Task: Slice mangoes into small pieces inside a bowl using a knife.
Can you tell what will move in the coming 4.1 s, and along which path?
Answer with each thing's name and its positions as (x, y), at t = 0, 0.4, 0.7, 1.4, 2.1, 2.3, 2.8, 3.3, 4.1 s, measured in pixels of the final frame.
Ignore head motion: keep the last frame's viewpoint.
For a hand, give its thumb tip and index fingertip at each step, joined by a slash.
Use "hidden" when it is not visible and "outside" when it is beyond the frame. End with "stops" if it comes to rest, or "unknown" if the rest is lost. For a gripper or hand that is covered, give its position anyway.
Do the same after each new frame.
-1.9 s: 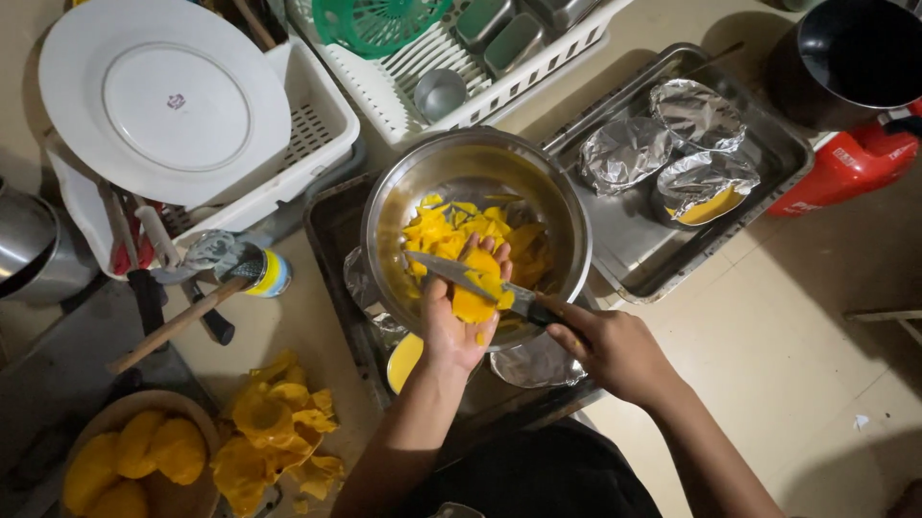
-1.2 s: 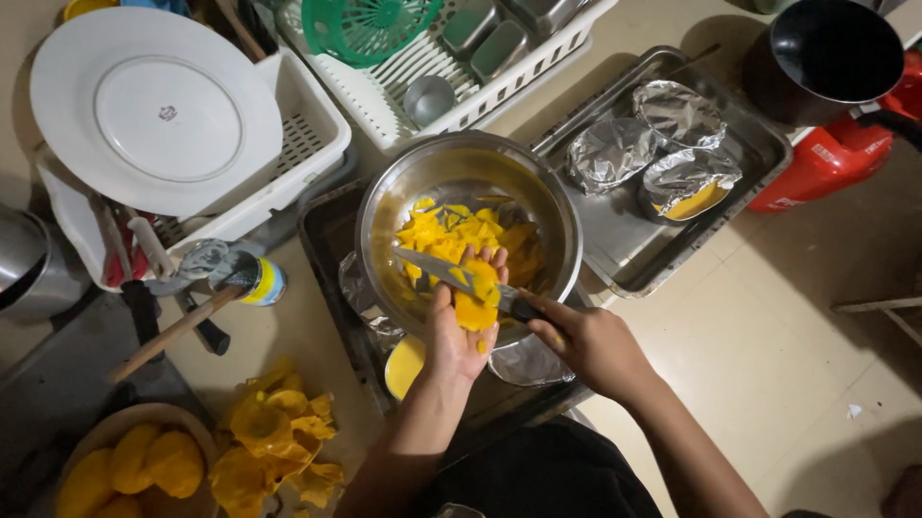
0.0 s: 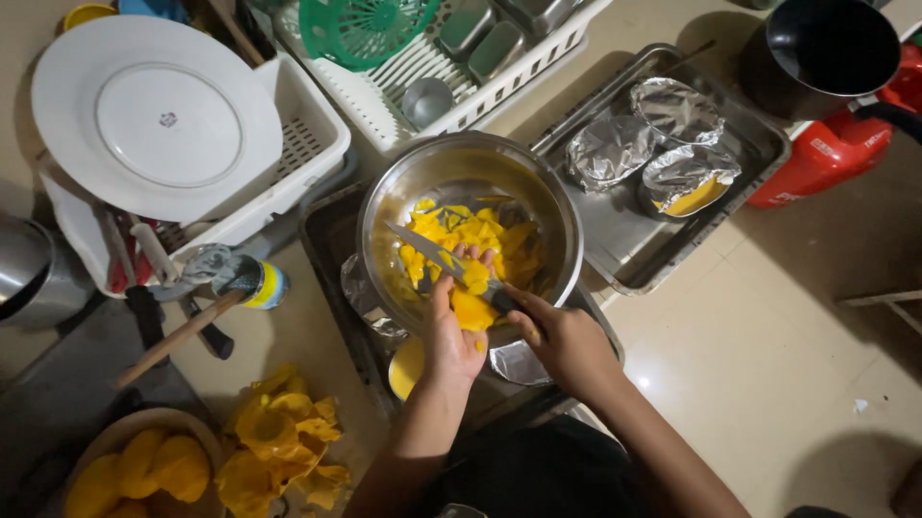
black-handled kitchen knife: (475, 281) (480, 279) (477, 280) (481, 271) (504, 260) (519, 258) (520, 278) (561, 276) (531, 292)
peeled mango: (471, 299) (466, 295) (467, 296) (476, 295) (473, 293) (471, 287) (457, 281) (443, 275) (459, 268)
left hand: (446, 276)/(463, 246) (438, 270)/(460, 245) (446, 269)/(469, 249) (457, 270)/(481, 253) (464, 278)/(464, 262) (476, 294)/(464, 253) (472, 314)/(485, 241) (425, 241)/(471, 238) (429, 241)/(452, 216)
right hand: (511, 318)/(508, 287) (509, 315)/(507, 286) (511, 313)/(513, 298) (514, 308)/(514, 286) (534, 305)/(537, 284) (539, 309)/(551, 271) (558, 323)/(559, 295) (589, 323)/(592, 314) (569, 344)/(568, 323)

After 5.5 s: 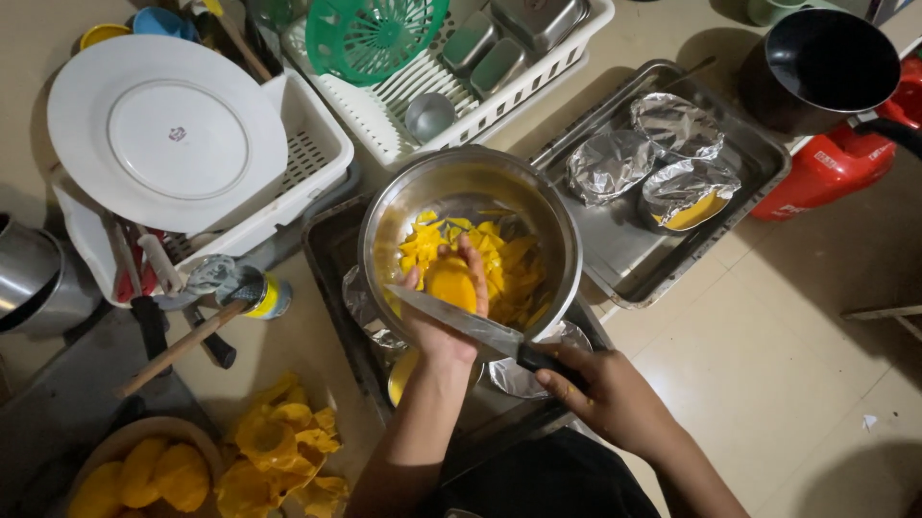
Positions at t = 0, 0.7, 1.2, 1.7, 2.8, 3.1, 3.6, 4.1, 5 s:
black-handled kitchen knife: (490, 334) (492, 335) (501, 330) (500, 321) (504, 315) (501, 312) (504, 309) (499, 297) (492, 316)
peeled mango: (451, 286) (469, 294) (472, 297) (480, 309) (479, 308) (481, 310) (480, 311) (486, 313) (469, 294)
left hand: (408, 267)/(442, 255) (448, 267)/(475, 253) (443, 269)/(468, 259) (452, 275)/(485, 258) (449, 273)/(484, 257) (453, 275)/(487, 258) (446, 279)/(482, 260) (452, 281)/(495, 257) (425, 275)/(476, 251)
right hand: (543, 377)/(538, 354) (541, 371)/(533, 329) (548, 363)/(542, 327) (545, 357)/(541, 326) (555, 354)/(549, 319) (548, 349)/(546, 316) (549, 346)/(548, 319) (538, 333)/(537, 304) (533, 355)/(534, 328)

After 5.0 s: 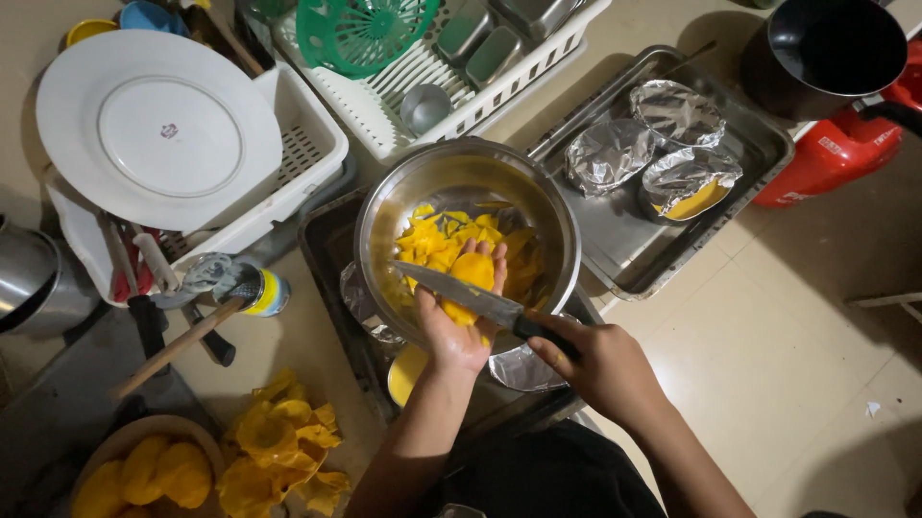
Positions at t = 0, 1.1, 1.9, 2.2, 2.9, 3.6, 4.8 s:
black-handled kitchen knife: (491, 307) (487, 303) (460, 291) (463, 286) (474, 281) (492, 281) (530, 234)
peeled mango: (468, 285) (456, 285) (454, 289) (457, 284) (463, 285) (468, 296) (499, 287)
left hand: (423, 267)/(474, 241) (410, 274)/(450, 239) (410, 284)/(443, 249) (455, 299)/(446, 244) (465, 309)/(460, 241) (460, 309)/(472, 238) (485, 286)/(488, 256)
right hand: (533, 345)/(534, 317) (529, 344)/(536, 313) (501, 332)/(504, 295) (503, 328)/(507, 292) (512, 324)/(520, 292) (535, 325)/(538, 289) (522, 285)/(515, 276)

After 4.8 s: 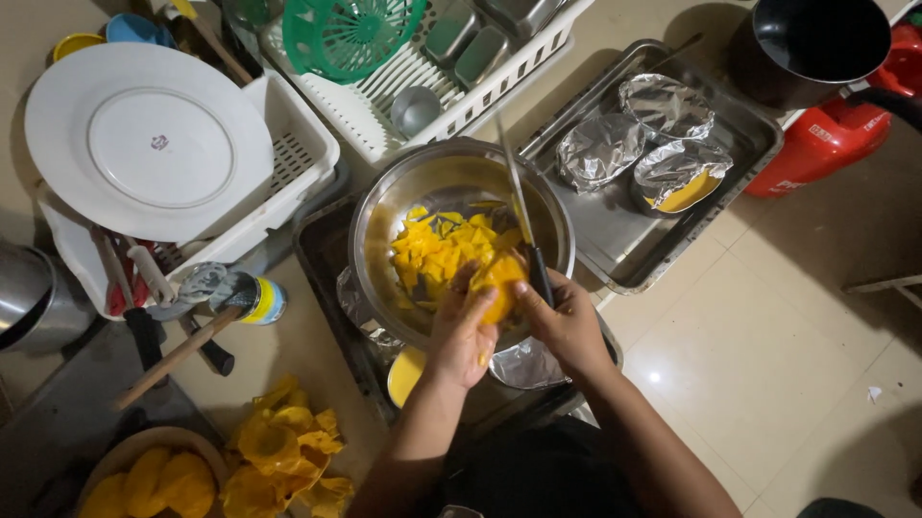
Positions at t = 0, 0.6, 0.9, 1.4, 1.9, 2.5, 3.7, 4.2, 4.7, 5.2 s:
black-handled kitchen knife: (526, 235) (488, 297) (493, 307) (481, 294) (481, 300) (463, 282) (494, 308) (477, 310) (480, 306) (499, 311)
peeled mango: (496, 288) (475, 286) (478, 286) (477, 277) (479, 319) hidden (473, 314) (471, 282) (470, 281) (479, 295)
left hand: (482, 288)/(484, 257) (462, 272)/(477, 275) (457, 273)/(473, 282) (455, 278)/(466, 272) (446, 285)/(450, 265) (453, 293)/(441, 274) (446, 295)/(459, 281) (464, 281)/(483, 285) (464, 292)/(487, 287) (456, 292)/(480, 308)
right hand: (519, 285)/(511, 276) (531, 340)/(549, 338) (538, 347)/(557, 328) (524, 338)/(545, 316) (516, 345)/(545, 329) (500, 329)/(527, 315) (542, 346)/(552, 339) (525, 346)/(539, 321) (530, 343)/(550, 319) (548, 344)/(552, 336)

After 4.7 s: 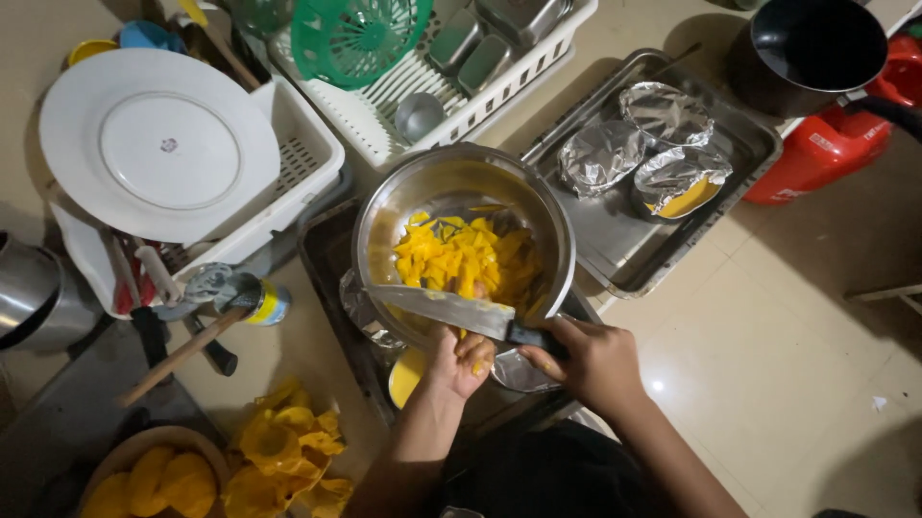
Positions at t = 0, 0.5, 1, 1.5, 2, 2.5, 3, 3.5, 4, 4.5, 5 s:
black-handled kitchen knife: (475, 315) (494, 319) (472, 296) (589, 317) (592, 297) (583, 289) (555, 306) (493, 314) (508, 311) (520, 322) (468, 326)
peeled mango: (465, 289) (474, 304) (477, 308) (457, 293) (469, 294) (399, 320) (168, 481) (230, 501) (267, 493) stops
left hand: (460, 301)/(482, 296) (452, 301)/(476, 317) (453, 287)/(472, 308) (433, 272)/(458, 271) (484, 302)/(476, 293) (420, 328)/(398, 317) (191, 479)/(168, 480) (255, 498)/(210, 495) outside outside outside
right hand: (525, 352)/(545, 329) (543, 353)/(547, 345) (515, 334)/(533, 330) (606, 342)/(581, 369) (620, 342)/(587, 368) (619, 341)/(601, 371) (594, 343)/(571, 375) (536, 361)/(516, 393) (543, 351)/(519, 383) (551, 370)/(529, 391) (507, 378)/(485, 404)

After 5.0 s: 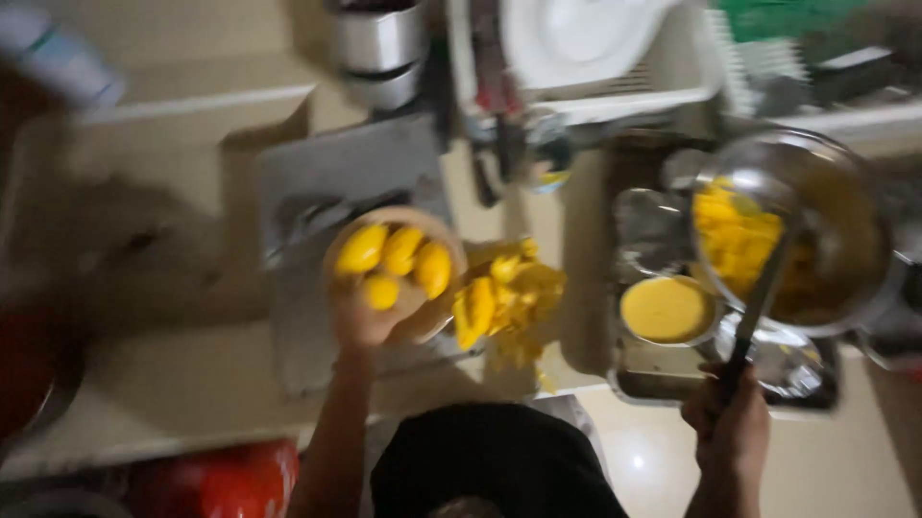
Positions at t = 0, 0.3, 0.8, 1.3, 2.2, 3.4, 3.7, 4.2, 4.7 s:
black-handled kitchen knife: (758, 302) (913, 334) (912, 366) outside (883, 304) (864, 291) (867, 290) (881, 291) (866, 290)
peeled mango: (379, 292) (380, 282) (674, 274) (899, 289) (826, 272) (833, 272) (846, 278) (830, 279) (853, 276)
left hand: (410, 309)/(379, 274) (382, 339)/(370, 312) (636, 267)/(675, 225) (878, 291)/(895, 243) (798, 232)/(830, 235) (806, 226)/(840, 234) (815, 236)/(848, 244) (801, 237)/(848, 247) (827, 227)/(858, 237)
right hand: (763, 367)/(712, 371) (897, 397)/(829, 384) (898, 424)/(848, 415) outside/(898, 421) (843, 382)/(889, 343) (823, 376)/(862, 336) (821, 366)/(875, 324) (839, 370)/(891, 328) (829, 370)/(874, 328)

